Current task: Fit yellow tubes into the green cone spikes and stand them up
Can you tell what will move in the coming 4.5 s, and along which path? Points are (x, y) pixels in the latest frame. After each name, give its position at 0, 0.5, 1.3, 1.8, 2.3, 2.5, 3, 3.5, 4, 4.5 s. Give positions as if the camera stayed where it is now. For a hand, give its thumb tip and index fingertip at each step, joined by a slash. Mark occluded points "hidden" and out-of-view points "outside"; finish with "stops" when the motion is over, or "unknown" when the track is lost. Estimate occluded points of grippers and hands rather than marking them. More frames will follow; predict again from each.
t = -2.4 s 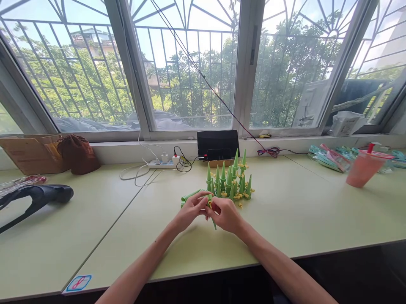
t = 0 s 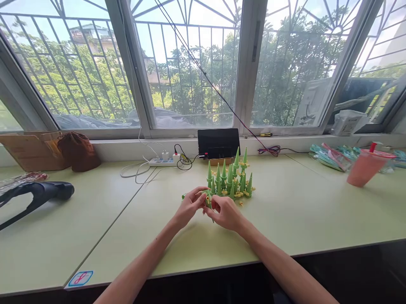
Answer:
green cone spike: (208, 199) (206, 189) (197, 185) (197, 156) (218, 148) (222, 148) (225, 153) (226, 155) stops
small yellow tube: (209, 199) (205, 193) (200, 184) (201, 155) (221, 150) (225, 150) (228, 156) (229, 158) stops
left hand: (207, 195)/(211, 188) (203, 193)/(204, 185) (200, 190)/(198, 188) (202, 160)/(200, 162) (221, 153)/(218, 154) (225, 152)/(223, 153) (227, 157)/(224, 159) stops
right hand: (207, 209)/(216, 211) (211, 199)/(217, 209) (207, 206)/(215, 215) (207, 211)/(214, 218) stops

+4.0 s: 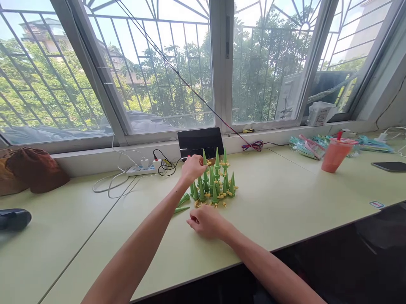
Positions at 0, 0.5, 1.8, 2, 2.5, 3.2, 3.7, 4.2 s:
left hand: (208, 166)/(204, 167) (207, 164)/(204, 166) (183, 205)/(182, 209) (185, 210)/(182, 213) (183, 204)/(181, 208) (185, 202)/(182, 205) (189, 204)/(186, 206) (171, 196)/(171, 198)
right hand: (190, 221)/(196, 226) (190, 222)/(196, 226) (200, 202)/(201, 206) (202, 203)/(202, 206) (203, 206)/(204, 208) (203, 210)/(203, 211) (201, 206)/(201, 210) (194, 217)/(201, 225)

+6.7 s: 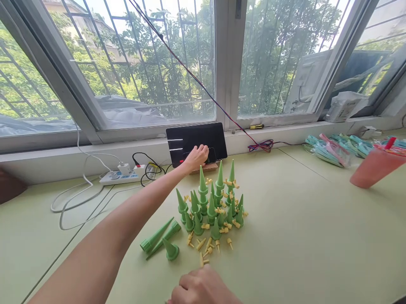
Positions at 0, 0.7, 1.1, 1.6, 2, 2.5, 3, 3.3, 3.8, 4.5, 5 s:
green cone spike: (171, 250) (171, 250) (171, 250) (171, 250) (171, 250) (171, 250) (172, 251) (173, 247) (178, 244) (177, 242) (173, 237)
left hand: (204, 163)/(210, 151) (189, 172)/(196, 165) (207, 173)/(212, 164) (191, 178)/(196, 174) (151, 199)/(159, 202) (156, 241)/(167, 240) (180, 243)/(167, 262) (181, 244)/(169, 261) (186, 247)/(174, 259) (184, 247)/(176, 256) (180, 243)/(179, 244)

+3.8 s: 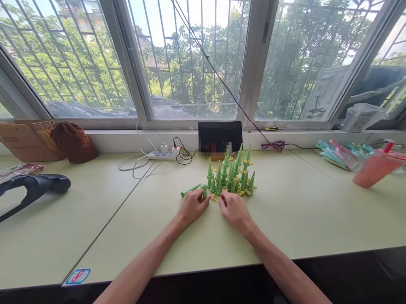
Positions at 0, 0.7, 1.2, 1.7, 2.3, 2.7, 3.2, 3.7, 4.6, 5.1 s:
green cone spike: (205, 194) (205, 191) (203, 187) (202, 186) (201, 185) (203, 186) (205, 187) (204, 187) (206, 186) (208, 197)
left hand: (210, 196)/(202, 203) (210, 194)/(204, 200) (208, 190)/(206, 193) (207, 189)/(206, 192) (207, 188)/(205, 191) (209, 189)/(206, 193) (211, 191)/(208, 195) (211, 191)/(207, 195) (211, 192)/(214, 192) (214, 196)/(214, 201)
right hand: (222, 199)/(223, 203) (221, 202)/(221, 204) (221, 202)/(220, 205) (223, 204)/(222, 202) (221, 202)/(221, 198) (222, 203)/(219, 202) (222, 201)/(220, 206) (221, 202)/(220, 208) (219, 193)/(217, 195) (223, 189)/(221, 193)

